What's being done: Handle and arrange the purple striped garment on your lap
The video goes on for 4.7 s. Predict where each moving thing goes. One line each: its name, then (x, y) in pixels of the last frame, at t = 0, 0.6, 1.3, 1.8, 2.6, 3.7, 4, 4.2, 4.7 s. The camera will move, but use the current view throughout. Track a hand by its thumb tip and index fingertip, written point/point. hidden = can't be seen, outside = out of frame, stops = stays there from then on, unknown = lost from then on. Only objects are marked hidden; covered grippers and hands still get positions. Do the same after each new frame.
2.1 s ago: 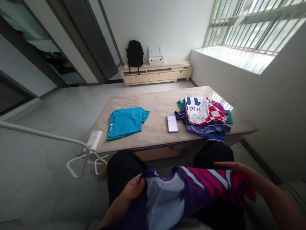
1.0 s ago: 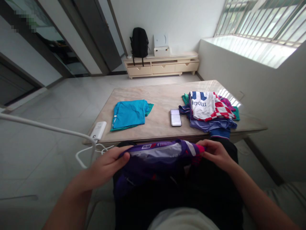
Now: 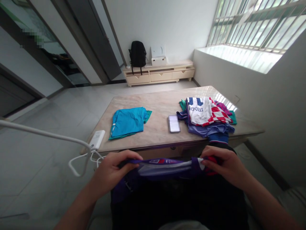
purple jersey with pink stripes: (163, 171) (164, 172) (171, 179) (181, 183) (181, 175) (185, 178) (181, 177) (179, 175) (173, 167)
left hand: (138, 162)/(139, 161) (136, 167)/(145, 162) (142, 163)/(150, 163) (162, 170)/(174, 172) (177, 168)/(185, 150) (180, 174)/(194, 165) (169, 170)/(186, 166) (160, 169)/(178, 166) (141, 162)/(159, 159)
right hand: (202, 163)/(200, 160) (204, 163)/(201, 155) (223, 177)/(220, 177) (212, 167)/(209, 166) (182, 167)/(182, 163) (182, 180)/(177, 169) (181, 174)/(181, 173) (183, 170)/(182, 170) (190, 164)/(187, 162)

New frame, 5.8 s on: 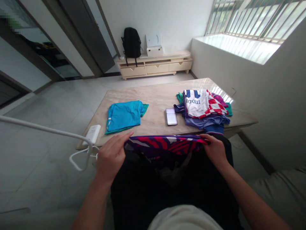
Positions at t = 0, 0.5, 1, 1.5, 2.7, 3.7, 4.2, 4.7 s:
purple jersey with pink stripes: (166, 148) (165, 150) (173, 162) (162, 204) (160, 207) (162, 195) (161, 195) (151, 174)
left hand: (120, 142)/(134, 132) (119, 140)/(130, 131) (137, 166)/(150, 164) outside outside unknown
right hand: (203, 141)/(198, 136) (198, 150)/(195, 145) (205, 147)/(200, 147) (173, 170)/(174, 169) (177, 177)/(176, 178) (163, 163)/(160, 162) (158, 177)/(161, 176) (184, 150)/(180, 150)

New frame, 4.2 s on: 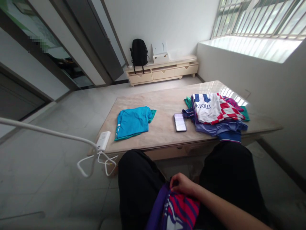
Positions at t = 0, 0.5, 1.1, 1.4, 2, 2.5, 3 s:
purple jersey with pink stripes: (173, 210) (163, 187) (179, 157) (182, 157) (191, 161) (213, 178) (207, 195)
right hand: (169, 189)/(171, 188) (196, 160)/(192, 159) (229, 146)/(227, 143) (239, 147)/(238, 143) (255, 155)/(255, 149) (258, 145)/(249, 146) (195, 178)/(195, 183)

